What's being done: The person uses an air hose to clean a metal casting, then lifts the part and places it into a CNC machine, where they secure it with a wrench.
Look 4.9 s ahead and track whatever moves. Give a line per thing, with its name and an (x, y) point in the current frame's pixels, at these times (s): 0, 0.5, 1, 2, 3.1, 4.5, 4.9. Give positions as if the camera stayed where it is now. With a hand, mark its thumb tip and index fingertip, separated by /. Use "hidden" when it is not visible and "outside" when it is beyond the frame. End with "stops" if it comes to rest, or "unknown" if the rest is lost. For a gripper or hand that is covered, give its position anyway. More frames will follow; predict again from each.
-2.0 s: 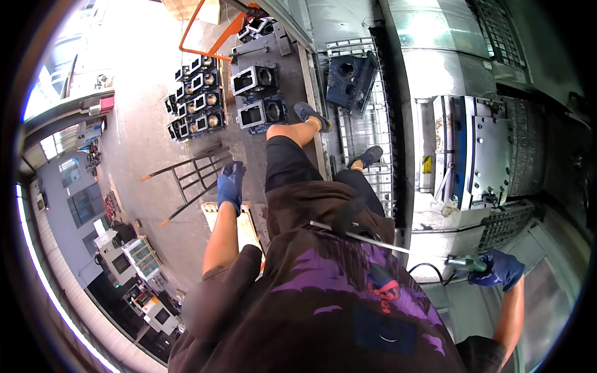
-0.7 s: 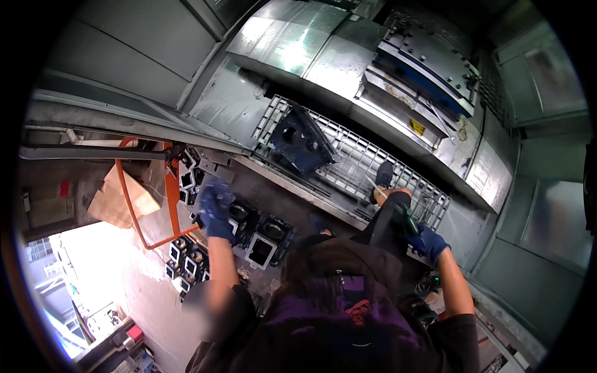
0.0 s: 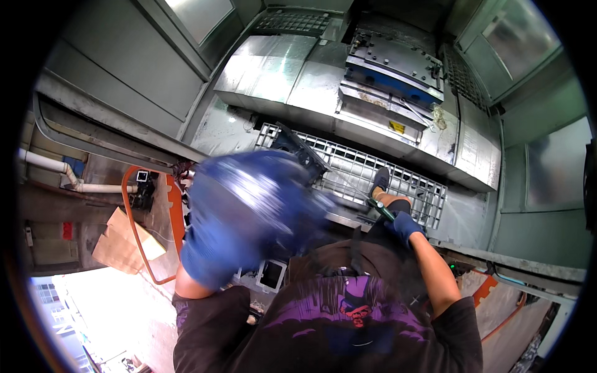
green air blow gun with long nozzle: (381, 209) (443, 211) (411, 249) (407, 235) (401, 218) (502, 298) (526, 254)
left hand: (305, 199)/(301, 186) (426, 260)/(429, 267) (309, 200)/(310, 198) (266, 265)/(265, 267) (250, 280)/(251, 278) (264, 250)/(266, 253) (261, 271)/(262, 272)
right hand: (387, 224)/(389, 221) (436, 234)/(438, 230) (409, 263)/(410, 267) (405, 246)/(409, 246) (402, 229)/(403, 231) (515, 302)/(513, 290) (532, 280)/(530, 268)

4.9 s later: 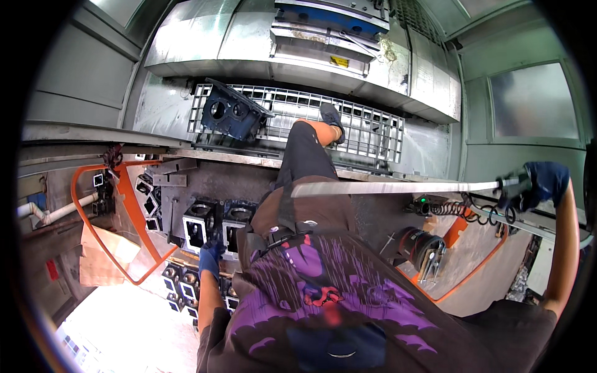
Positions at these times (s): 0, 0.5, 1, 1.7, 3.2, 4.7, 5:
green air blow gun with long nozzle: (508, 185) (472, 170) (329, 149) (325, 125) (329, 124) (320, 131) (307, 119)
left hand: (217, 239)/(219, 241) (223, 221)/(226, 220) (345, 150)/(300, 126) (237, 198)/(231, 197) (229, 206)/(231, 215) (241, 132)/(243, 135) (256, 137)/(253, 140)
right hand: (520, 215)/(515, 201) (469, 206)/(451, 183) (333, 187)/(335, 165) (340, 140)/(345, 136) (346, 135)/(349, 131) (331, 137)/(334, 138) (318, 126)/(320, 127)

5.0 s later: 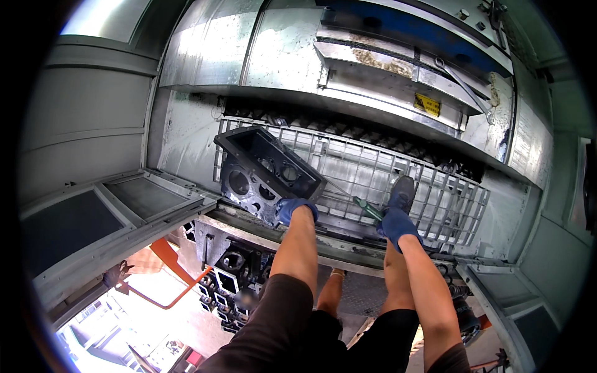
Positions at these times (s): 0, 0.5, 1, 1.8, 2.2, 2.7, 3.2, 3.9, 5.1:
green air blow gun with long nozzle: (368, 208) (342, 190) (325, 169) (319, 165) (305, 158) (296, 167) (294, 174) (318, 192) (359, 225)
left hand: (299, 202)/(296, 204) (295, 201)/(295, 203) (300, 204)/(302, 205) (299, 198)/(303, 199) (283, 225)/(290, 226) (257, 289)/(262, 290) (301, 299)/(293, 284) (289, 296)/(285, 289) (295, 296)/(288, 285)
right hand: (380, 224)/(383, 222) (356, 209)/(358, 204) (342, 185)/(341, 182) (336, 183)/(337, 175) (316, 179)/(322, 173) (312, 188)/(318, 183) (312, 197)/(317, 190) (339, 213)/(338, 209) (373, 249)/(375, 241)

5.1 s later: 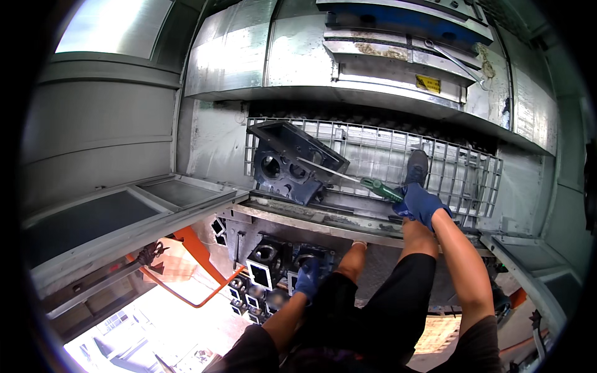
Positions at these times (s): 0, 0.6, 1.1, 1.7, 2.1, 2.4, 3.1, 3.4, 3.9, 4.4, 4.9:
green air blow gun with long nozzle: (380, 188) (401, 205) (416, 217) (417, 218) (417, 193) (422, 172) (415, 196) (411, 198) (408, 190) (408, 181) (393, 174)
left hand: (326, 272)/(319, 262) (329, 272)/(321, 259) (324, 271)/(321, 258) (320, 263)/(321, 259) (323, 268)/(318, 258) (324, 265)/(323, 257) (325, 271)/(316, 251) (319, 271)/(316, 254) (322, 274)/(313, 253) (318, 256)/(318, 256) (320, 235)/(326, 236)
right hand: (395, 208)/(396, 203) (416, 224)/(418, 220) (431, 236)/(425, 229) (432, 236)/(427, 230) (435, 212)/(433, 209) (442, 190)/(447, 191) (431, 212)/(432, 211) (427, 214)/(430, 212) (422, 207)/(426, 203) (422, 197)/(424, 195) (410, 186)/(410, 188)

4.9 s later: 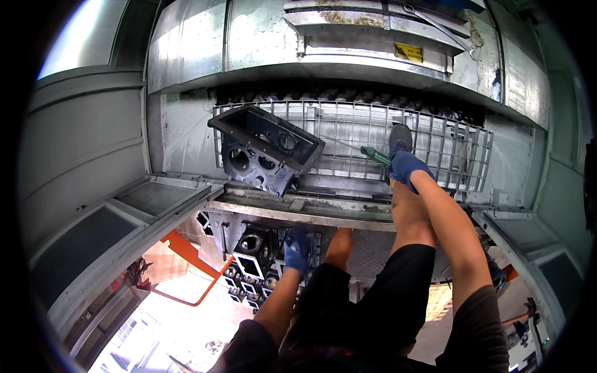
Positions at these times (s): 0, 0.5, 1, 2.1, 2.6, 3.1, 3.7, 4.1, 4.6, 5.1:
green air blow gun with long nozzle: (375, 155) (363, 149) (353, 144) (340, 129) (330, 124) (324, 119) (329, 125) (336, 129) (336, 124) (302, 113)
left hand: (300, 227)/(307, 226) (257, 140)/(265, 135) (264, 152)/(264, 155) (285, 170)/(279, 166) (284, 167)/(278, 163) (283, 164)/(277, 160) (283, 166)/(276, 161) (284, 166)/(276, 161) (287, 167)/(279, 161) (282, 165)/(277, 163)
right hand: (395, 168)/(395, 169) (380, 163)/(384, 164) (368, 159)/(374, 157) (357, 141)/(360, 145) (345, 138)/(351, 138) (338, 129)/(342, 134) (347, 138)/(352, 138) (353, 142)/(358, 141) (351, 135)/(357, 136) (315, 127)/(322, 126)

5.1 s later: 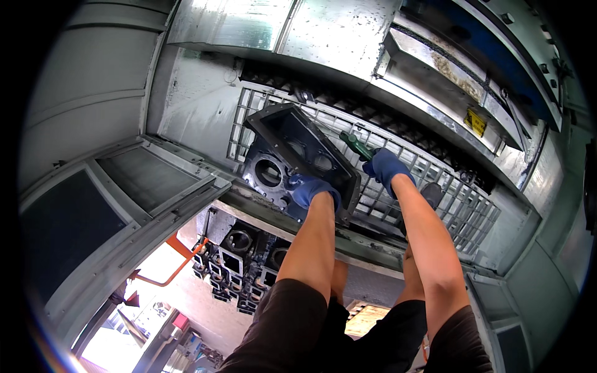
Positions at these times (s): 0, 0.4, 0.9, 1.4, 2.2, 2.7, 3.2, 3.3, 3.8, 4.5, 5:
green air blow gun with long nozzle: (356, 145) (357, 142) (351, 142) (359, 153) (363, 172) (368, 178) (431, 294) (429, 330) outside outside outside
left hand: (309, 185)/(303, 179) (309, 183)/(302, 179) (303, 187)/(298, 179) (313, 183)/(307, 180) (314, 178)/(307, 176) (322, 184)/(315, 179) (277, 188)/(291, 179) (281, 202)/(301, 197) (186, 266)/(202, 254) (160, 294)/(166, 280) (142, 303)/(156, 302)
right hand: (368, 168)/(373, 166) (370, 165)/(373, 164) (368, 168)/(373, 167) (370, 177)/(374, 176) (377, 196)/(376, 191) (382, 203)/(382, 198) (437, 317)/(438, 306) (433, 348)/(434, 337) outside outside outside

